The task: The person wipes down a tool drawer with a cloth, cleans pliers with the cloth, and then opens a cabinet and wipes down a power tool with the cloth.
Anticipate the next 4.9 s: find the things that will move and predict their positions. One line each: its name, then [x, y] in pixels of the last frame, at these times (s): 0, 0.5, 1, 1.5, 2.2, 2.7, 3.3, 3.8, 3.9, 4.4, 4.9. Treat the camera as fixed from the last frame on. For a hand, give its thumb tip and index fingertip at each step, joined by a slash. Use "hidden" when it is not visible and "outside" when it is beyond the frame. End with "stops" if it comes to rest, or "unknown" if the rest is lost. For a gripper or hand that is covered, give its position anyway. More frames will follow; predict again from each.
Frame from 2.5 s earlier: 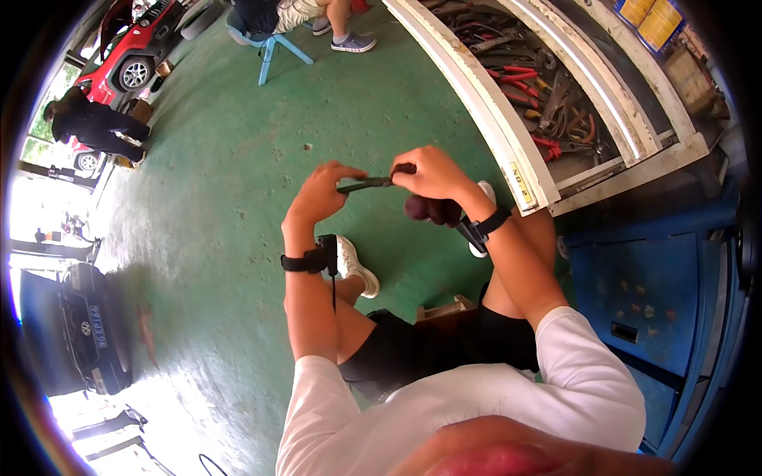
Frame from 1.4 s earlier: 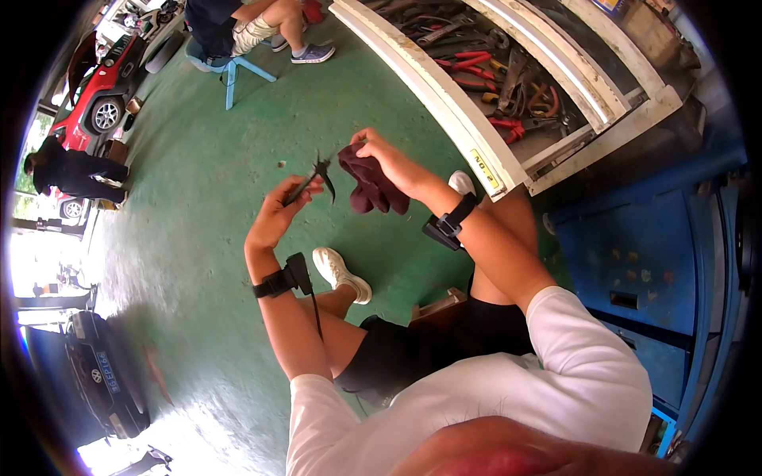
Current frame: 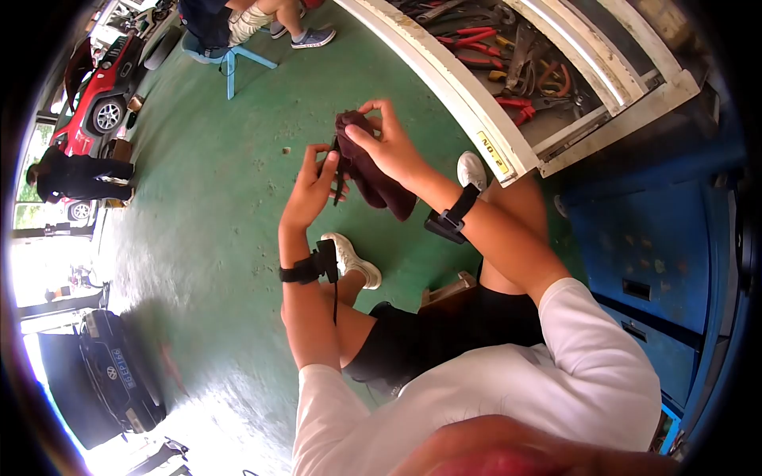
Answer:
dark metal pliers: [337, 167] [333, 184] [342, 178] [343, 178] [336, 193] [314, 171] [315, 145] [345, 170] [379, 168] [503, 42] hidden
maroon cloth: [373, 170] [404, 169] [393, 194] [414, 194] [394, 195] [401, 180] [379, 213] [409, 233] [424, 251] [545, 191] [534, 61]
left hand: [335, 153]/[336, 151] [321, 149]/[334, 163] [335, 155]/[338, 171] [354, 200]/[339, 175] [344, 202]/[330, 192] [330, 190]/[307, 189] [323, 144]/[331, 128] [346, 184]/[388, 157] [381, 198]/[409, 175] [420, 200]/[440, 181] [379, 193]/[391, 158]
right hand: [350, 127]/[362, 113] [339, 171]/[335, 155] [352, 152]/[349, 144] [360, 158]/[362, 157] [361, 187]/[364, 171] [376, 137]/[374, 156] [345, 197]/[356, 155] [373, 229]/[393, 182] [411, 229]/[435, 178] [506, 68]/[552, 52] outside

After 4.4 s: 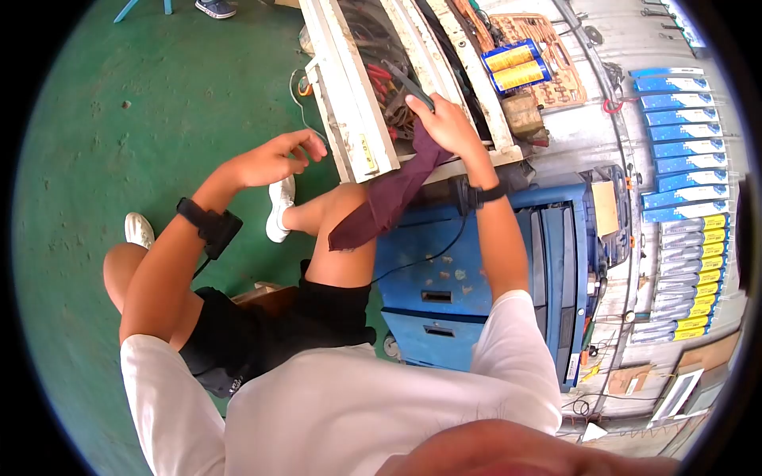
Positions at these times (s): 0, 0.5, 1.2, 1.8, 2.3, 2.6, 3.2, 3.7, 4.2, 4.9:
maroon cloth: [391, 193] [406, 108] [393, 82] [422, 77] [364, 171] [386, 157] [380, 159] [394, 161] [408, 167] [429, 298]
blue cabinet door: [438, 345] [438, 345] [438, 345] [438, 345] [438, 345] [438, 345] [490, 353] [478, 351] [475, 374] [450, 408]
left hand: [299, 169]/[322, 158] [274, 148]/[302, 122] [254, 116]/[276, 98] [365, 160]/[375, 79] [372, 162]/[368, 147] [389, 159]/[393, 137] [390, 143]/[391, 129] [403, 137]/[412, 123] [431, 152]/[434, 136] [450, 288]/[446, 289]
right hand: [409, 101]/[433, 106] [383, 24]/[402, 41] [365, 14]/[394, 12] [454, 20]/[465, 20] [499, 223]/[503, 215] [511, 289]/[509, 291] [496, 329]/[490, 338] [484, 324]/[474, 339] [468, 369]/[454, 384] [445, 443]/[432, 440]

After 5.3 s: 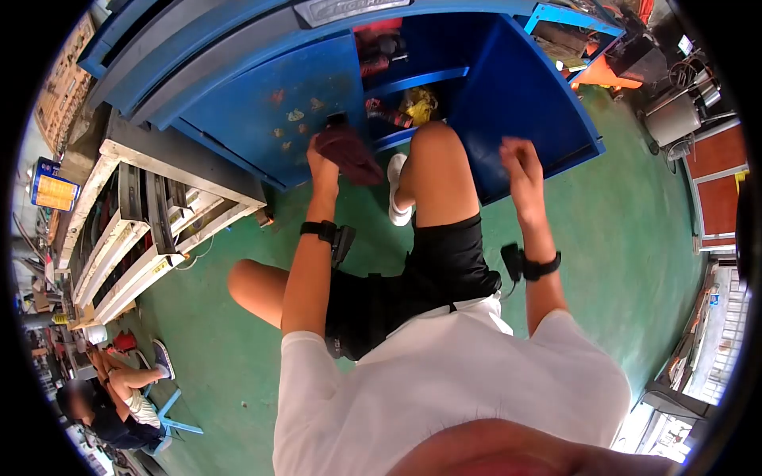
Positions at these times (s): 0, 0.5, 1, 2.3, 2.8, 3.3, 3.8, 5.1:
maroon cloth: [348, 152] [334, 187] [251, 234] [201, 302] [204, 292] [189, 310] [195, 325] [236, 241]
cordless power drill: hidden hidden [258, 86] [258, 86] [279, 74] [273, 87] [289, 83] [331, 185]
blue cabinet door with sticker marks: [283, 113] [286, 116] [260, 186] [221, 222] [227, 224] [207, 233] [195, 248] [195, 248]
left hand: [331, 133]/[333, 131] [304, 177]/[318, 163] [245, 223]/[251, 216] [204, 297]/[206, 280] [208, 299]/[214, 285] [195, 304]/[197, 289] [193, 320]/[188, 315] [221, 225]/[213, 216]
right hand: [504, 150]/[503, 144] [345, 99]/[356, 67] [403, 220]/[372, 211] [271, 65]/[286, 69] [280, 46]/[275, 55] [273, 59]/[277, 61] [293, 44]/[282, 51] [331, 179]/[332, 190]

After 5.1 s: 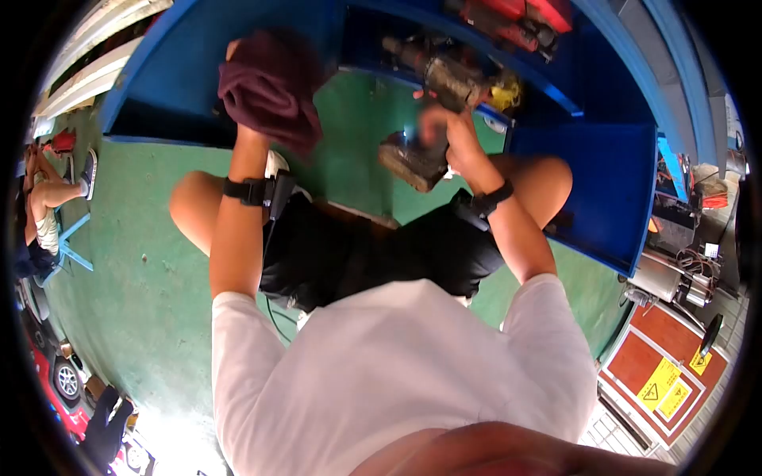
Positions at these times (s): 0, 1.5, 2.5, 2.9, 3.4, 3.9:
maroon cloth: [273, 89] [338, 75] [352, 102] [359, 107] [387, 122] [373, 113]
cordless power drill: [433, 114] [394, 124] [433, 99] [439, 94] [439, 87] [446, 89]
left hand: [270, 58]/[265, 42] [342, 66]/[328, 39] [358, 103]/[357, 81] [361, 111]/[359, 84] [399, 142]/[393, 91] [384, 124]/[374, 95]
right hand: [430, 105]/[424, 117] [370, 118]/[374, 113] [428, 64]/[412, 50] [440, 56]/[424, 46] [437, 53]/[427, 39] [449, 53]/[447, 37]

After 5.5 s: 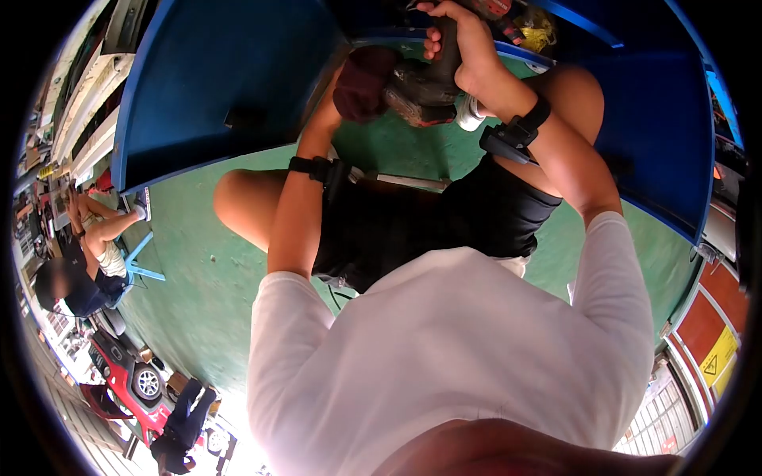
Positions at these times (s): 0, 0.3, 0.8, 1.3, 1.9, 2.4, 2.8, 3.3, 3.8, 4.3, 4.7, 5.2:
maroon cloth: [364, 83] [372, 82] [355, 85] [360, 80] [394, 96] [396, 93] [384, 84] [398, 102] [374, 86] [400, 107] [409, 112] [403, 96]
cordless power drill: [443, 57] [441, 53] [442, 58] [440, 55] [441, 64] [445, 64] [434, 61] [431, 59] [439, 57] [456, 35] [451, 45] [429, 43]
left hand: [368, 82]/[372, 68] [375, 77]/[377, 58] [365, 82]/[373, 71] [372, 77]/[372, 57] [406, 112]/[397, 57] [412, 105]/[407, 53] [393, 91]/[377, 54] [400, 102]/[382, 68] [389, 92]/[362, 65] [413, 105]/[388, 73] [409, 109]/[397, 83] [406, 98]/[389, 74]
right hand: [432, 7]/[427, 15] [425, 15]/[412, 8] [436, 11]/[418, 4] [433, 7]/[417, 1] outside/[428, 5] outside/[439, 12] outside/[428, 9] outside/[428, 9] outside/[439, 4] outside outside/[452, 7] [409, 8]/[411, 11]

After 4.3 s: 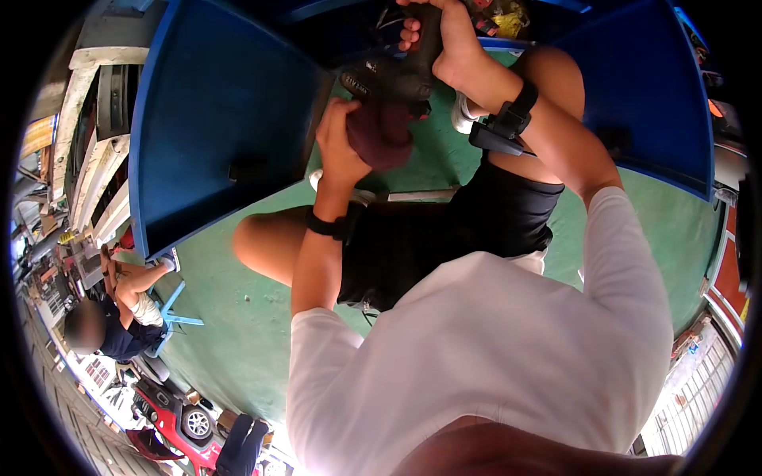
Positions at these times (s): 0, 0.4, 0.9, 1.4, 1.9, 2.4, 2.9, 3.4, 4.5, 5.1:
maroon cloth: [381, 133] [391, 136] [384, 121] [394, 135] [295, 110] [309, 91] [315, 95] [320, 96] [326, 97] [345, 103]
cordless power drill: [414, 50] [413, 61] [394, 64] [398, 66] [410, 80] [412, 97] [407, 101] [406, 102] [393, 94] [385, 90]
left hand: [393, 129]/[361, 104] [391, 132]/[372, 111] [387, 122]/[365, 103] [393, 133]/[378, 109] [279, 103]/[293, 91] [290, 90]/[301, 75] [308, 87]/[318, 82] [313, 83]/[322, 80] [348, 92]/[346, 73] [341, 100]/[344, 82]
right hand: outside/[411, 13] [397, 11]/[403, 23] [365, 35]/[368, 37] [367, 57]/[361, 49] [395, 89]/[387, 82] [407, 117]/[388, 102] [399, 122]/[386, 111] [401, 125]/[384, 115] [389, 110]/[369, 101] [375, 99]/[379, 105]

